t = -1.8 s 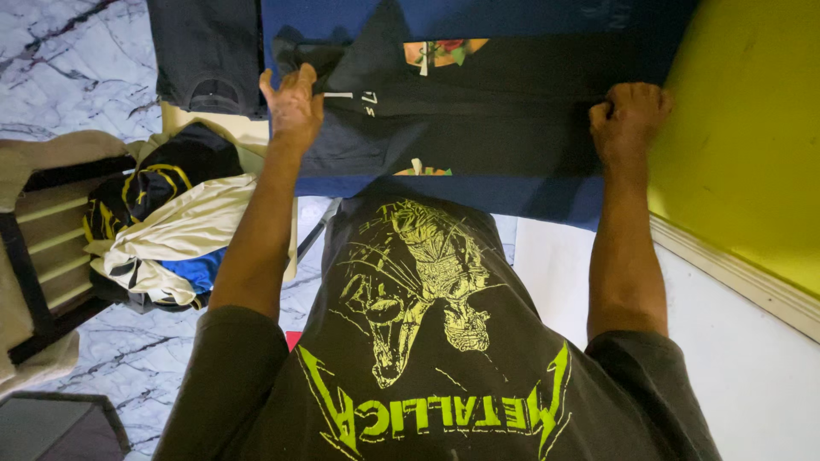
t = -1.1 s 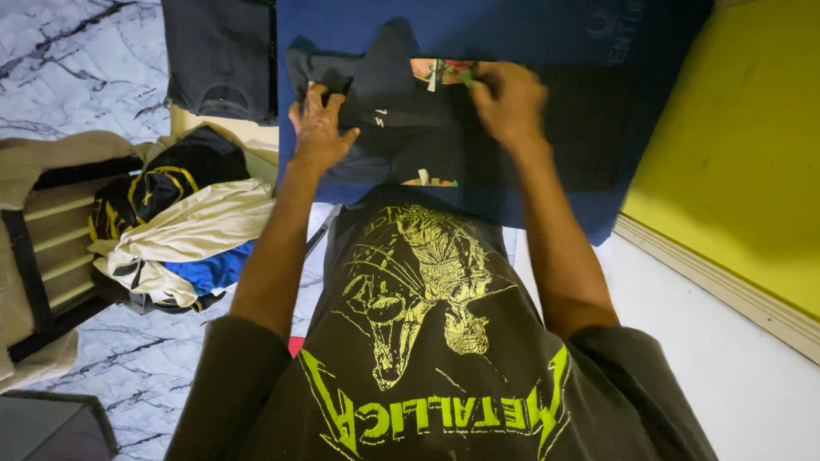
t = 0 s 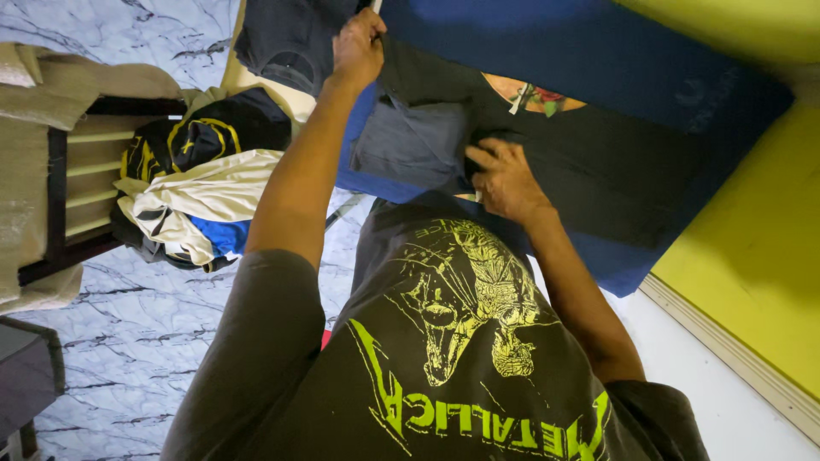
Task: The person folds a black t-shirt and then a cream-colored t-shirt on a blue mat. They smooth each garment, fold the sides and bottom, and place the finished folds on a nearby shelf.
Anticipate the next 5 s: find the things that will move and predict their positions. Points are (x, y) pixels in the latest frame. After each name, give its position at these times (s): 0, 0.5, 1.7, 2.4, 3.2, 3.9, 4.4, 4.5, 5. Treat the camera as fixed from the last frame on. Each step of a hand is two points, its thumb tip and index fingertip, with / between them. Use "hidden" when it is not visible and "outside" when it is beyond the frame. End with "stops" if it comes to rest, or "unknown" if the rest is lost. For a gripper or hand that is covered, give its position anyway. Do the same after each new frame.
black t-shirt with orange graphic: (525, 156) (523, 159) (538, 170) (544, 167) (543, 176) stops
left hand: (376, 41)/(380, 30) (390, 43)/(385, 35) (419, 147)/(413, 147) (408, 130)/(406, 120) (434, 168)/(425, 130) (386, 176)/(371, 163) (411, 186)/(406, 181) (428, 206)/(424, 198) (421, 181)/(416, 158)
right hand: (488, 194)/(480, 187) (466, 134)/(486, 125) (480, 184)/(480, 159) (494, 155)/(512, 133) (451, 182)/(456, 142) stops

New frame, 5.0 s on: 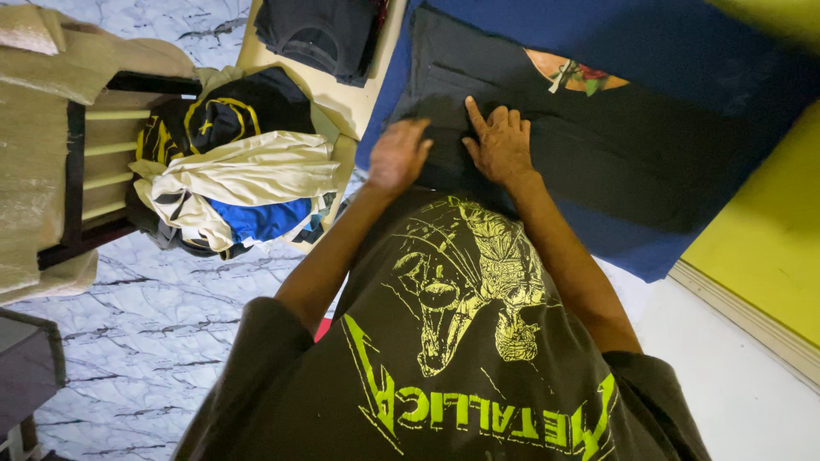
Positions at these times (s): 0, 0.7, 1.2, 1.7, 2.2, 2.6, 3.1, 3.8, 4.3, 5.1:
black t-shirt with orange graphic: (556, 138) (548, 121) (541, 105) (536, 97) (542, 96) (531, 95) (521, 94) (513, 91) (502, 90) (490, 90)
left hand: (428, 143)/(423, 119) (434, 114)/(440, 102) (458, 83)/(463, 60) (427, 28)/(431, 0) (512, 76)/(504, 50) (502, 93)/(492, 38) (519, 100)/(504, 32) (527, 93)/(517, 37) (520, 100)/(526, 92) (518, 109)/(520, 88)
right hand: (465, 142)/(468, 98) (538, 129)/(547, 108) (540, 111)/(554, 86) (629, 59)/(635, 50) (579, 79)/(647, 66) (629, 78)/(695, 71) (632, 70)/(708, 69) (618, 63)/(695, 59) (625, 95)/(667, 71) (626, 122)/(655, 131)

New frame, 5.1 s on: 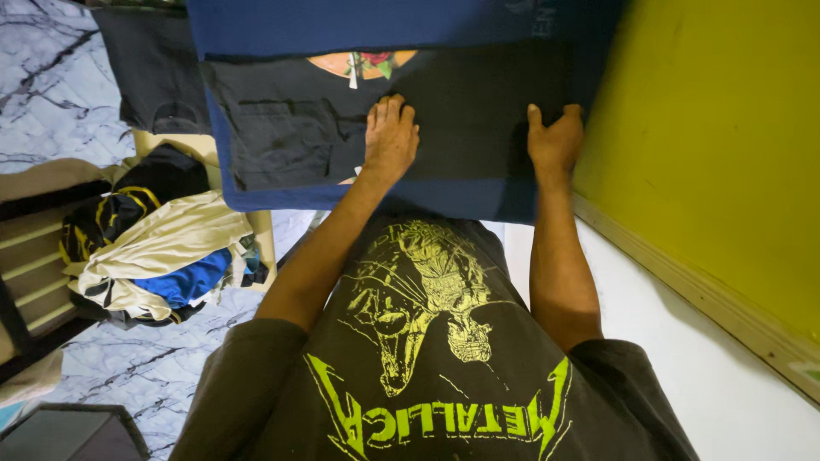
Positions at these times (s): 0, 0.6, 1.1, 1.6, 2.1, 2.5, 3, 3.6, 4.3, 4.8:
black t-shirt with orange graphic: (387, 118) (383, 116) (384, 121) (360, 129) (343, 122) (345, 120) (351, 120) (350, 120) (347, 115) (349, 113)
left hand: (418, 129)/(411, 109) (462, 174)/(473, 133) (472, 147)/(469, 117) (445, 98)/(451, 99) (411, 113)/(409, 100) (411, 108)/(394, 95) (417, 107)/(398, 91) (437, 140)/(424, 98) (436, 132)/(422, 90) (412, 165)/(406, 128)
right hand: (533, 107)/(567, 105) (527, 114)/(561, 104) (530, 120)/(535, 117) (435, 151)/(443, 125) (453, 147)/(473, 122) (434, 142)/(457, 97) (439, 130)/(466, 89) (434, 93)/(456, 53) (441, 131)/(460, 95) (465, 120)/(499, 83)

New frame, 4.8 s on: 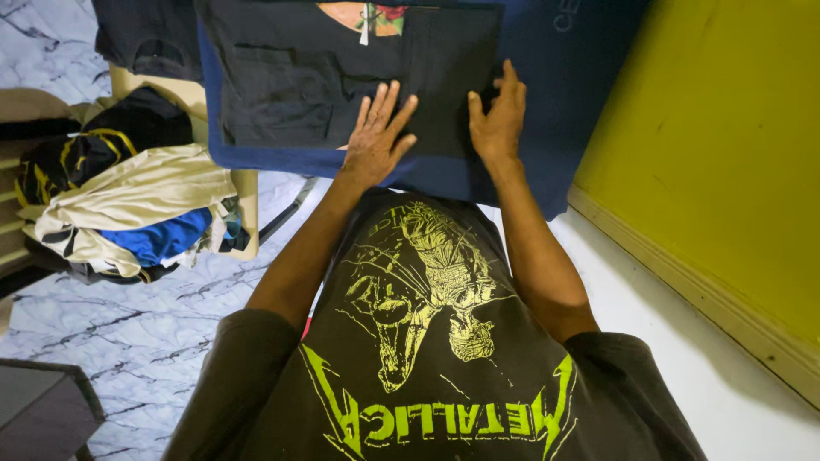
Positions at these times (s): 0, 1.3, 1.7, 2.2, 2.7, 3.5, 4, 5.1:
black t-shirt with orange graphic: (352, 77) (361, 82) (362, 77) (364, 82) (358, 82) (352, 79) (362, 70) (420, 86)
left hand: (414, 139)/(412, 98) (448, 124)/(445, 76) (457, 136)/(441, 70) (460, 151)/(440, 75) (442, 133)/(440, 70) (458, 140)/(434, 66) (453, 112)/(441, 74) (366, 135)/(347, 139)
right hand: (473, 96)/(511, 61) (452, 80)/(471, 41) (431, 78)/(462, 35) (450, 49)/(494, 6) (428, 110)/(462, 67) (468, 97)/(502, 78) (483, 51)/(485, 44) (375, 13)/outside

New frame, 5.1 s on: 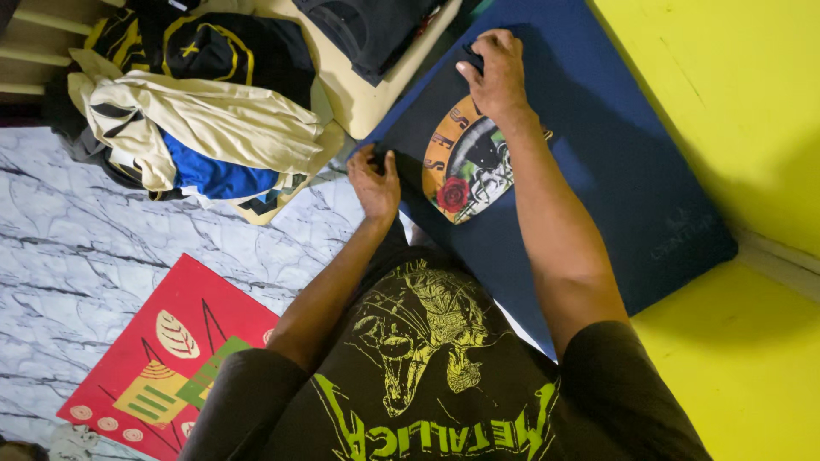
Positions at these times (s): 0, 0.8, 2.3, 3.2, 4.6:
black t-shirt with orange graphic: (461, 147) (548, 94) (492, 156) stops
left hand: (390, 155)/(370, 148) (444, 126)/(448, 100) (422, 173)/(403, 158) (471, 63)/(462, 73) (492, 150)/(510, 104)
right hand: (461, 66)/(474, 51) (614, 111)/(636, 102) (509, 209)/(545, 197) (451, 204)/(476, 160) (491, 140)/(535, 116)

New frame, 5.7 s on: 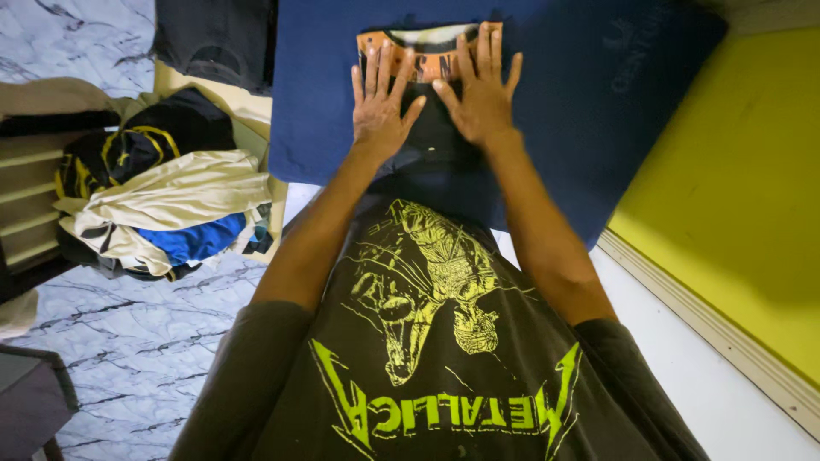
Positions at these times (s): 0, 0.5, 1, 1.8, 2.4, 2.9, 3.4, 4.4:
black t-shirt with orange graphic: (429, 96) (429, 103) (419, 92) (424, 75) (429, 63) (432, 61) (352, 28) outside
left hand: (425, 97)/(409, 51) (419, 144)/(402, 100) (364, 144)/(353, 143) (375, 99)/(354, 109) (371, 83)/(359, 93) (372, 77)/(364, 73) (285, 45)/(277, 36) (209, 16)/outside
right hand: (438, 89)/(465, 39) (432, 148)/(454, 105) (489, 139)/(490, 140) (466, 93)/(482, 94) (473, 86)/(490, 75) (475, 73)/(487, 62) (396, 55)/(409, 40) (309, 34)/(318, 8)

